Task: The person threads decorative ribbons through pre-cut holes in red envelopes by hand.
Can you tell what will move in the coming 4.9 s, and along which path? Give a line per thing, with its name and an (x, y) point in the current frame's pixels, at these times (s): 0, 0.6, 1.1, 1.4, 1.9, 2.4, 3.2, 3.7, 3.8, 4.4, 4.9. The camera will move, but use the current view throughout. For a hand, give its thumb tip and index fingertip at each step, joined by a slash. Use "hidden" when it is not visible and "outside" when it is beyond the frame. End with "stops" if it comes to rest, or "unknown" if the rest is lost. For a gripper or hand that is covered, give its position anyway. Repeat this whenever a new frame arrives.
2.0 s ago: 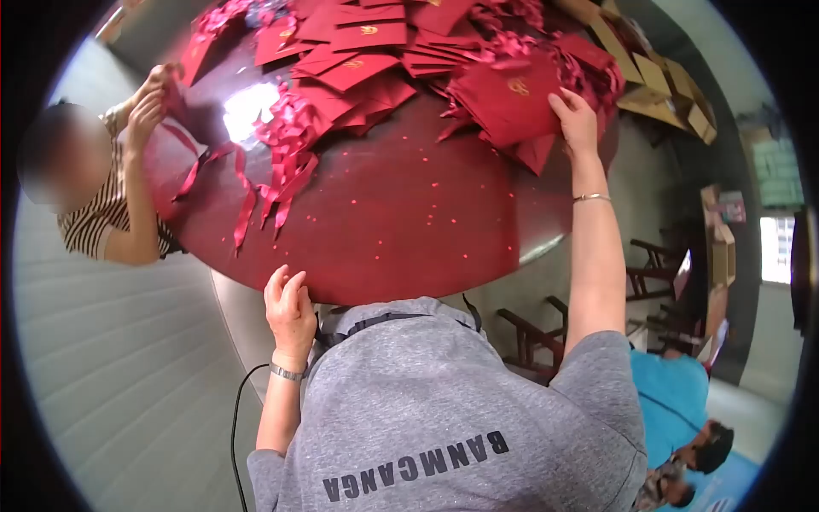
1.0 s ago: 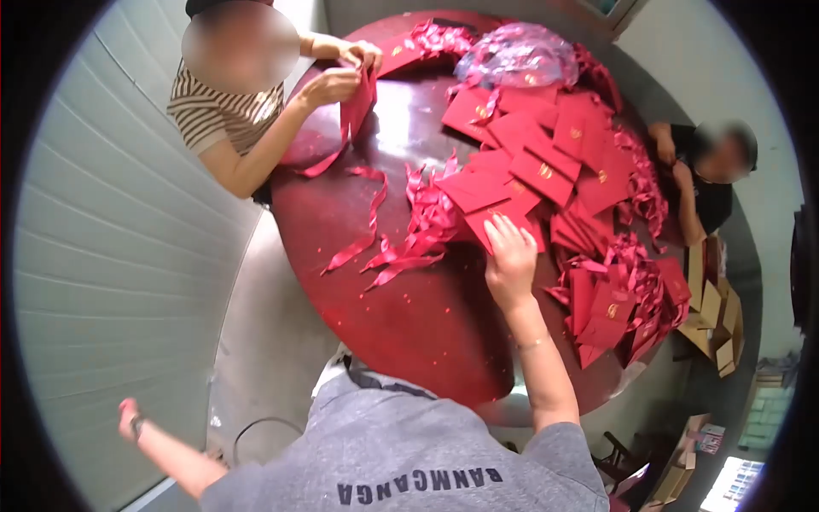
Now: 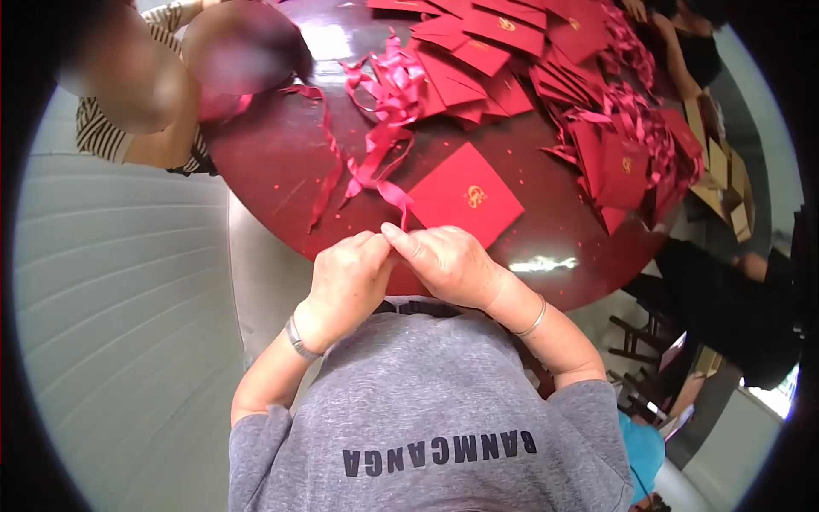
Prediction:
red paper gift bag with gold logo: (465, 200) (490, 222) (467, 232) (448, 267) (442, 258) (432, 243) (422, 242) (421, 242) (420, 242) (465, 230) (453, 278)
pink satin ribbon: (394, 198) (464, 303) (471, 307) (467, 302) (461, 298) (454, 291) (450, 292) (448, 291) (448, 290) hidden hidden
left hand: (392, 257)/(392, 250) (465, 236)/(482, 220) (468, 214)/(483, 188) (458, 231)/(454, 214) (450, 223)/(458, 225) (447, 214)/(459, 215) (443, 213)/(451, 218) (444, 214)/(452, 219) (443, 214)/(451, 219) (445, 220)/(457, 214) (451, 212)/(457, 215)
right hand: (415, 256)/(393, 227) (501, 292)/(496, 285) (521, 285)/(519, 276) (481, 241)/(483, 236) (475, 245)/(476, 239) (468, 230)/(470, 223) (465, 227)/(468, 218) (457, 225)/(460, 219) (457, 224)/(460, 219) (464, 221)/(466, 227) (469, 238)/(477, 232)

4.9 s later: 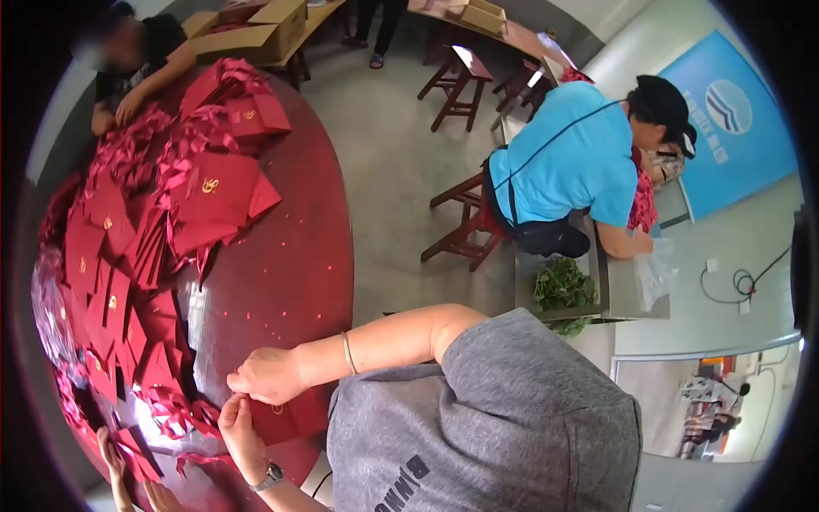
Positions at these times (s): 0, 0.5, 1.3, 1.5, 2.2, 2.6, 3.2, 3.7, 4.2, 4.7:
pink satin ribbon: hidden hidden (226, 392) (254, 386) (263, 377) (270, 394) (285, 397) (278, 398) (227, 379) (229, 402)
left hand: (239, 399)/(243, 391) (240, 395)/(244, 395) (265, 428)/(259, 429) (263, 428)/(264, 431) (258, 420)/(261, 422) (257, 421)/(261, 422) (258, 421)/(260, 422) (258, 424)/(259, 422) (259, 427)/(261, 427) (261, 435)/(258, 428)
right hand: (255, 393)/(249, 385) (259, 388)/(250, 381) (254, 383)/(242, 377) (268, 384)/(241, 375) (295, 349)/(283, 343) (313, 394)/(302, 395) (359, 428)/(353, 428) (336, 442)/(329, 444) (273, 430)/(267, 427) (274, 428)/(267, 426)

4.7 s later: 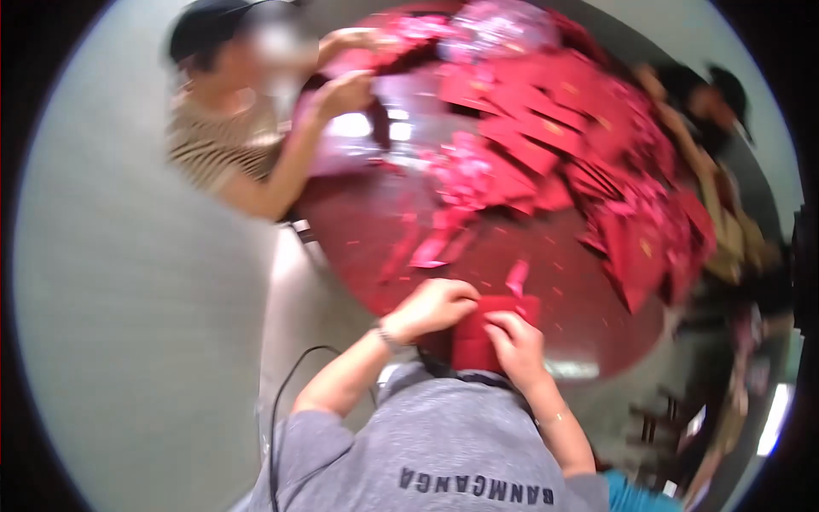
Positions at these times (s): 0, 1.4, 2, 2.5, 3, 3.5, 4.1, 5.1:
red paper gift bag with gold logo: (493, 333) (516, 322) (515, 321) (512, 319) (509, 316) (526, 319) (530, 304) (535, 311)
pink satin ribbon: (517, 282) (528, 294) (529, 293) (525, 293) (522, 289) (505, 254) (521, 290) (522, 292)
left hand: (471, 305)/(471, 299) (488, 305)/(494, 308) (488, 302)/(493, 307) (485, 302)/(493, 305) stops
right hand: (488, 327)/(487, 317) (501, 316)/(501, 309) (503, 318)/(504, 314) (498, 311)/(499, 306) (498, 308)/(499, 306) (502, 304)/(503, 298) (485, 305)/(497, 293) (500, 318)/(504, 313)

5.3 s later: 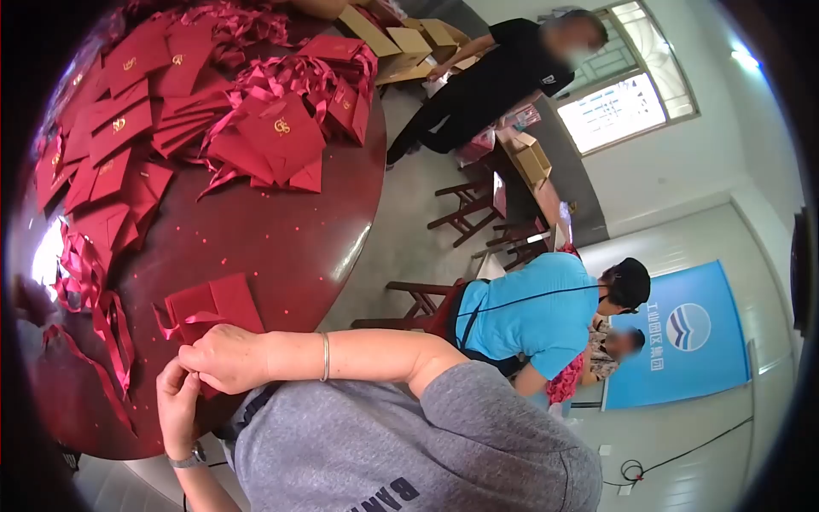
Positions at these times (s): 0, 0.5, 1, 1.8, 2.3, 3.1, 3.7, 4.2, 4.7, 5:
red paper gift bag with gold logo: (215, 320) (222, 324) (216, 336) (210, 337) (224, 338) (220, 343) (221, 344) (222, 345) (218, 346) (214, 347)
pink satin ribbon: (195, 320) (197, 327) (170, 361) (180, 351) (156, 384) (181, 344) (189, 348) (179, 340) stops
left hand: (197, 370)/(200, 369) (174, 384)/(173, 380) (148, 383)/(146, 380) (122, 384)/(122, 384) (213, 334)/(191, 301) (191, 374)/(184, 353) (197, 380)/(192, 371) (181, 363)/(172, 357) stops
right hand: (205, 374)/(201, 365) (215, 371)/(214, 364) (205, 382)/(200, 376) (234, 362)/(210, 317) (235, 370)/(216, 327) (235, 365)/(217, 335) unknown

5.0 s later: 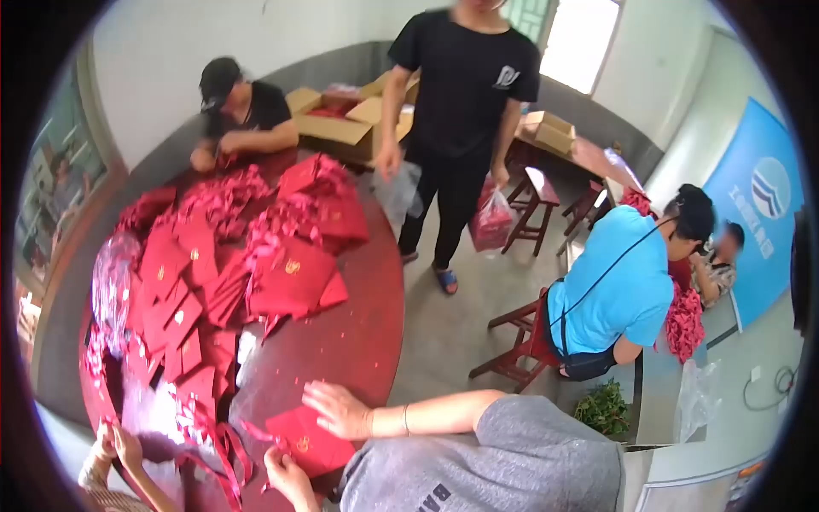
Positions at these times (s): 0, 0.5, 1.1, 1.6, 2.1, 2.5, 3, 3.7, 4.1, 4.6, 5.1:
red paper gift bag with gold logo: (310, 440) (311, 438) (311, 438) (310, 441) (312, 441) (312, 442) (309, 441) (311, 436) (273, 375) (301, 399) (303, 401)
pink satin ribbon: (278, 443) (279, 444) (278, 444) (279, 443) (281, 444) (282, 445) (280, 446) (283, 444) (268, 417) (251, 384) (251, 384)
left hand: (284, 457)/(278, 452) (287, 458)/(276, 449) (287, 458)/(276, 449) (286, 458)/(275, 449) (287, 458)/(276, 449) (286, 459)/(275, 450) (285, 461)/(275, 452) (290, 471)/(272, 455) (285, 474)/(266, 464) (298, 475)/(292, 464) (298, 470)/(293, 465)

